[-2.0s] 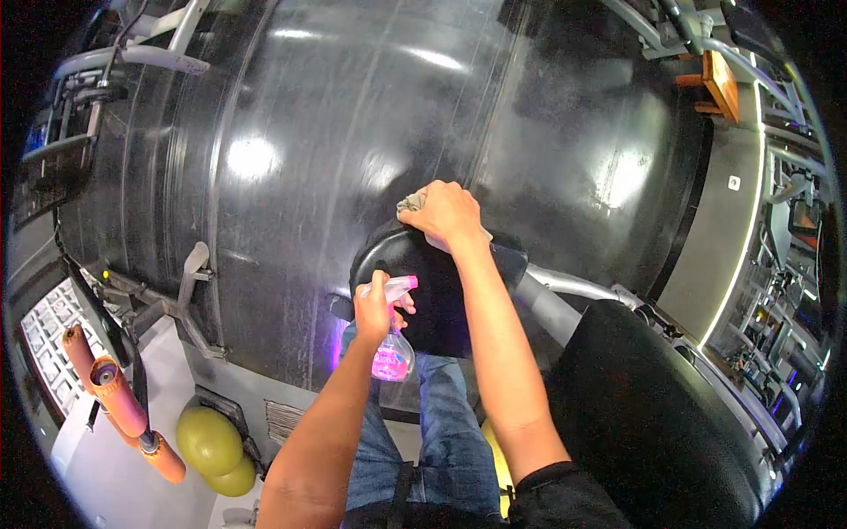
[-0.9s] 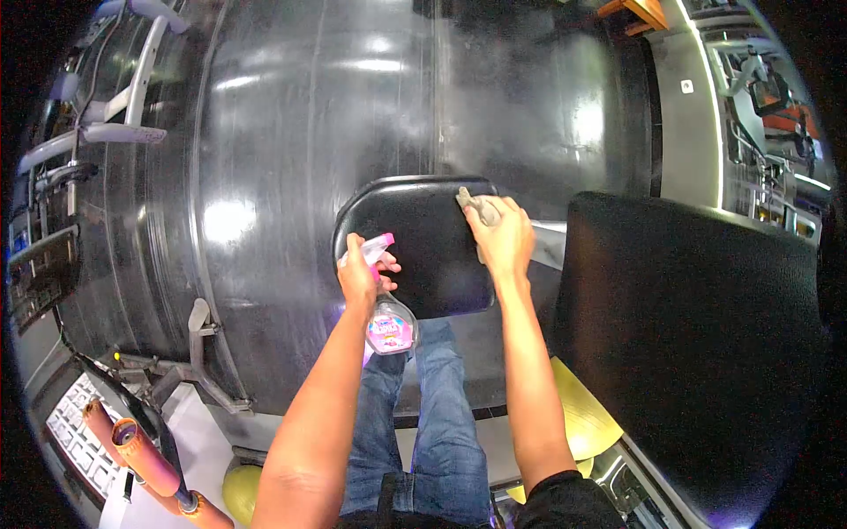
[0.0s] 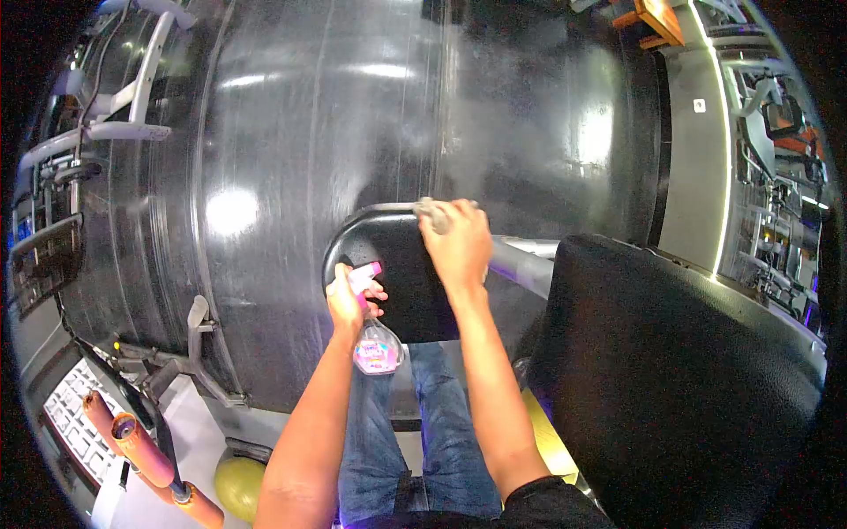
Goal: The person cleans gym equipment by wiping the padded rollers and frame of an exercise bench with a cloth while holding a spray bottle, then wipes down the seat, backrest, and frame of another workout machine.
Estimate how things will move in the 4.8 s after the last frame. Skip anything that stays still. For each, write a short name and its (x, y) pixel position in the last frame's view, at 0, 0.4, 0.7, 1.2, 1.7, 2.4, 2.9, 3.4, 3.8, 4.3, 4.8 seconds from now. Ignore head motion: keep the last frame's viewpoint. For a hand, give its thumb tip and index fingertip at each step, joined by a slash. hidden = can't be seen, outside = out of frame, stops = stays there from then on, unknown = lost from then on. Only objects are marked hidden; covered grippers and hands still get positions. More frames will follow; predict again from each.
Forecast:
beige cleaning cloth: (438, 216) (464, 214) (423, 196) (476, 231) (481, 232) (490, 239) (486, 286) (459, 270) (479, 250) (450, 270) (402, 266)
right hand: (428, 214)/(438, 203) (451, 201)/(469, 192) (413, 200)/(433, 195) (466, 194)/(487, 197) (476, 216)/(490, 212) (496, 208)/(497, 209) (492, 262)/(497, 264) (449, 287)/(451, 264) (475, 251)/(485, 236) (452, 283)/(448, 265) (395, 280)/(390, 259)

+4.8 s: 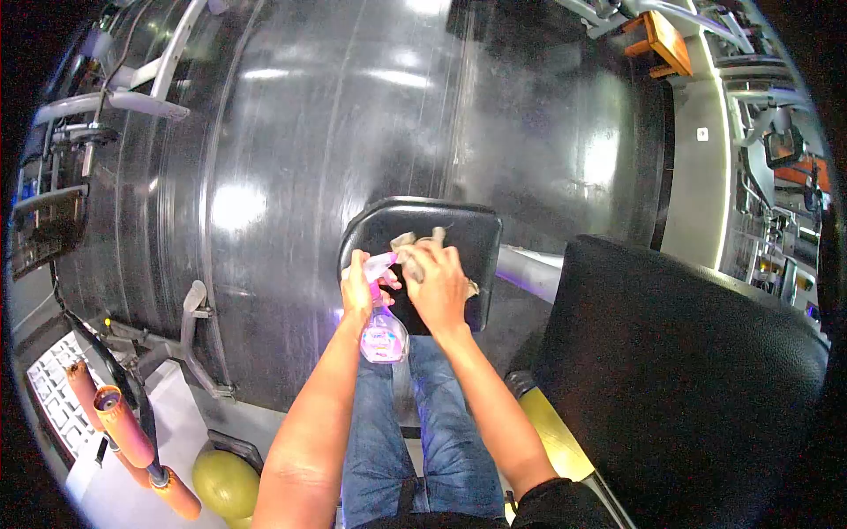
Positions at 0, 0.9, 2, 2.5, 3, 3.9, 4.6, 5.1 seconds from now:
clear spray bottle with pink nozzle: (383, 323) (323, 315) (314, 336) (314, 352) (311, 356) (312, 359) (348, 352) (388, 350)
beige cleaning cloth: (418, 255) (452, 246) (357, 265) (380, 247) (371, 230) (373, 279) (448, 260) (463, 265)
left hand: (361, 247)/(387, 257) (340, 273)/(349, 288) (325, 318)/(323, 320) (326, 335)/(322, 335) (322, 342)/(316, 337) (323, 345)/(320, 341) (358, 323)/(367, 326) (410, 287)/(425, 306)
right hand: (410, 269)/(408, 247) (445, 244)/(458, 227) (357, 278)/(343, 268) (342, 270)/(338, 260) (347, 241)/(348, 232) (378, 296)/(371, 287) (442, 265)/(447, 254) (462, 271)/(464, 261)

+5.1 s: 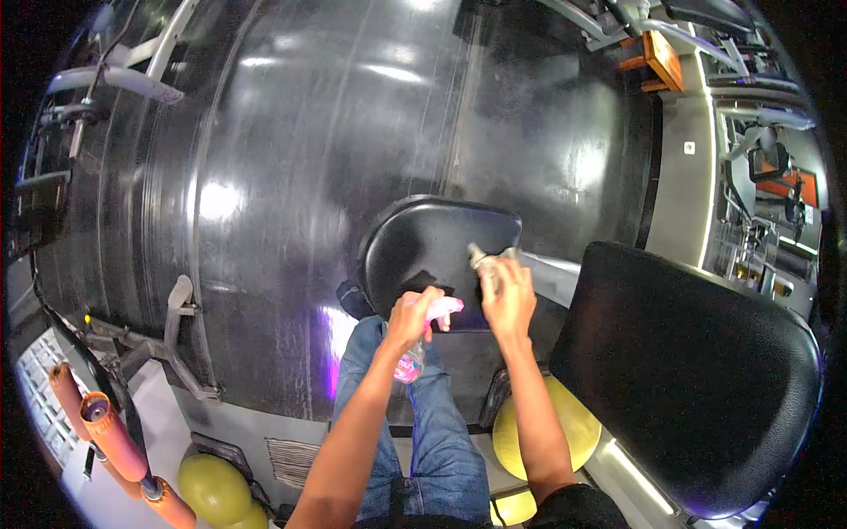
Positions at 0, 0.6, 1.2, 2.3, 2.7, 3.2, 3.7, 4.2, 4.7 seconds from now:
clear spray bottle with pink nozzle: (412, 349) (426, 338) (420, 340) (422, 343) (421, 343) (420, 343) (420, 342) (413, 358) (375, 387)
beige cleaning cloth: (487, 266) (502, 265) (515, 267) (501, 329) (511, 298) (516, 295) (503, 302) (471, 309) (431, 314)
left hand: (436, 287)/(447, 305) (442, 274)/(451, 297) (435, 267)/(441, 287) (437, 269)/(444, 289) (436, 271)/(443, 291) (435, 271)/(441, 292) (440, 269)/(445, 290) (421, 305)/(433, 319) (352, 350)/(372, 354)
right hand: (487, 272)/(488, 262) (499, 271)/(504, 260) (512, 265)/(520, 256) (503, 311)/(504, 309) (506, 291)/(512, 284) (508, 292)/(515, 283) (495, 311)/(499, 298) (466, 328)/(463, 315) (423, 319)/(422, 306)

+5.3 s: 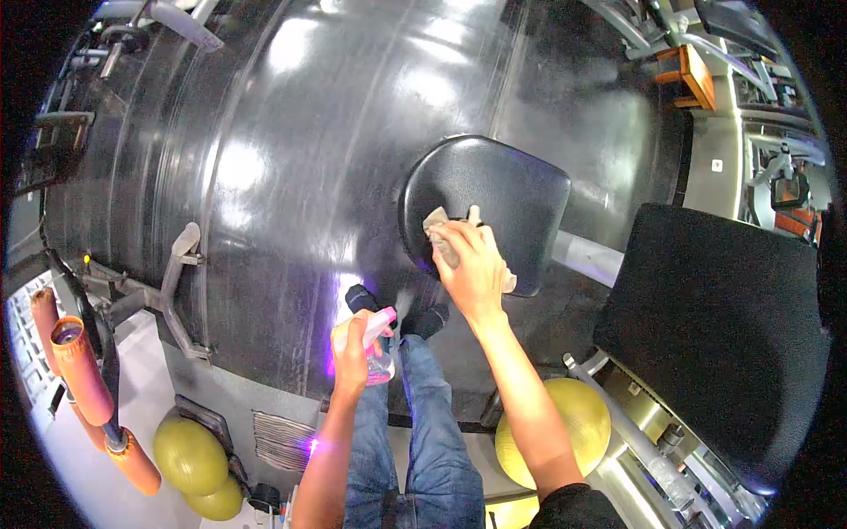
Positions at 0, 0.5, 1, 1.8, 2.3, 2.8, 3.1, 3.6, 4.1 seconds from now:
clear spray bottle with pink nozzle: (377, 352) (363, 346) (343, 350) (315, 365) (324, 358) (422, 281) (404, 276) stops
beige cleaning cloth: (447, 235) (453, 245) (441, 258) (457, 293) (405, 269) (482, 302) (422, 298) (486, 306) (475, 256)
left hand: (359, 307)/(383, 325) (345, 306)/(371, 320) (323, 312)/(351, 323) (293, 328)/(322, 339) (301, 318)/(327, 327) (446, 214)/(448, 240) (445, 203)/(443, 230) (445, 200)/(442, 228) (440, 198)/(440, 226)
right hand: (446, 247)/(446, 226) (447, 254)/(445, 233) (438, 282)/(431, 261) (454, 307)/(452, 288) (434, 272)/(424, 254) (512, 294)/(502, 284) (451, 290)/(449, 287) (526, 299)/(527, 296) (440, 264)/(454, 238)

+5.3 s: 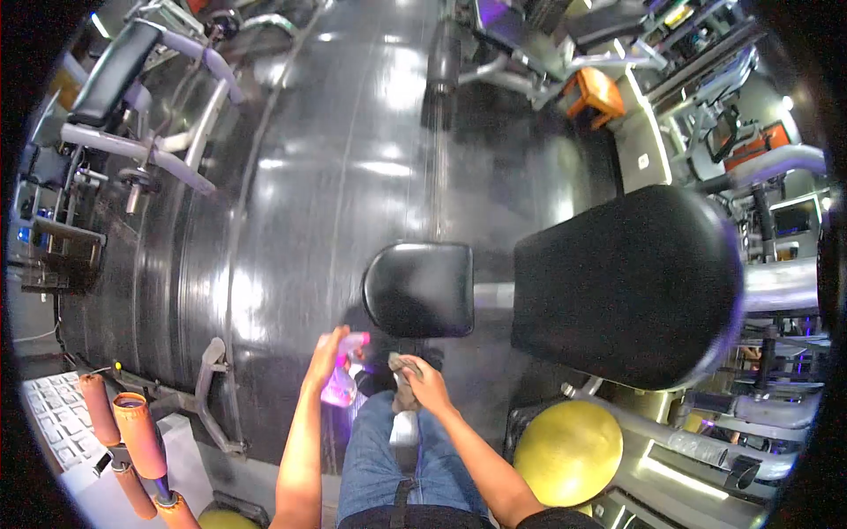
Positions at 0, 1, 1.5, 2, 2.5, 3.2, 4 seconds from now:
clear spray bottle with pink nozzle: (340, 376) (374, 492) (601, 396) (621, 323) (595, 329) (574, 333) (518, 353)
beige cleaning cloth: (404, 380) (670, 250) (700, 155) (691, 113) (634, 216) (665, 191) (574, 241)
left hand: (341, 324)/(356, 340) (371, 441)/(384, 444) (635, 295)/(618, 315) (646, 221)/(638, 246) (589, 265)/(595, 288) (582, 237)/(589, 257) (508, 280)/(523, 296)
right hand: (405, 366)/(404, 354) (681, 265)/(642, 184) (704, 149)/(674, 131) (697, 112)/(671, 108) (649, 217)/(623, 230) (683, 196)/(653, 208) (585, 241)/(563, 251)

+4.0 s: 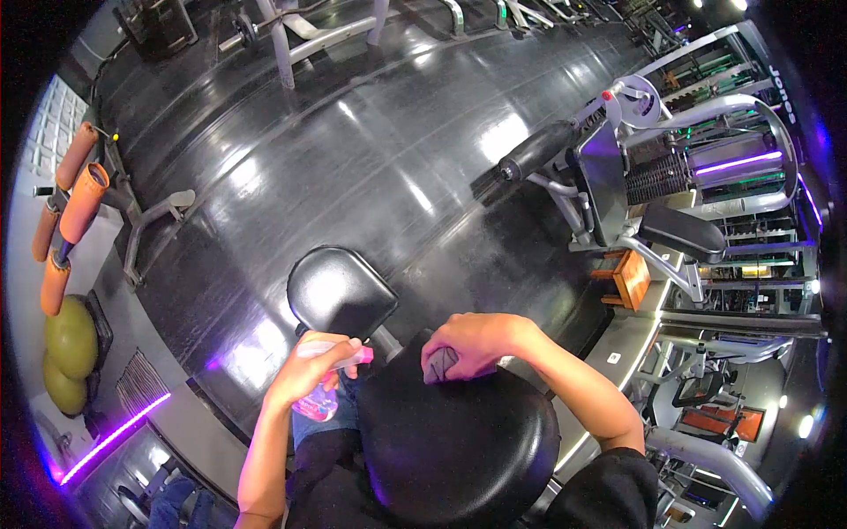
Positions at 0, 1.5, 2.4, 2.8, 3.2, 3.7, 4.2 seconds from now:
clear spray bottle with pink nozzle: (319, 390) (321, 380) (324, 368) (331, 373) (321, 374) (319, 383) (313, 400)
beige cleaning cloth: (443, 364) (430, 354) (429, 348) (415, 330) (410, 332) (391, 360) (404, 348)
left hand: (356, 341)/(361, 361) (353, 336)/(357, 356) (353, 329)/(359, 348) (357, 335)/(363, 351) (340, 332)/(350, 349) (334, 338)/(343, 357) (328, 356)/(340, 370)
right hand: (450, 371)/(430, 363) (440, 363)/(420, 361) (426, 351)/(411, 348) (425, 331)/(413, 323) (420, 333)/(411, 330) (404, 360)/(392, 366) (414, 348)/(400, 351)

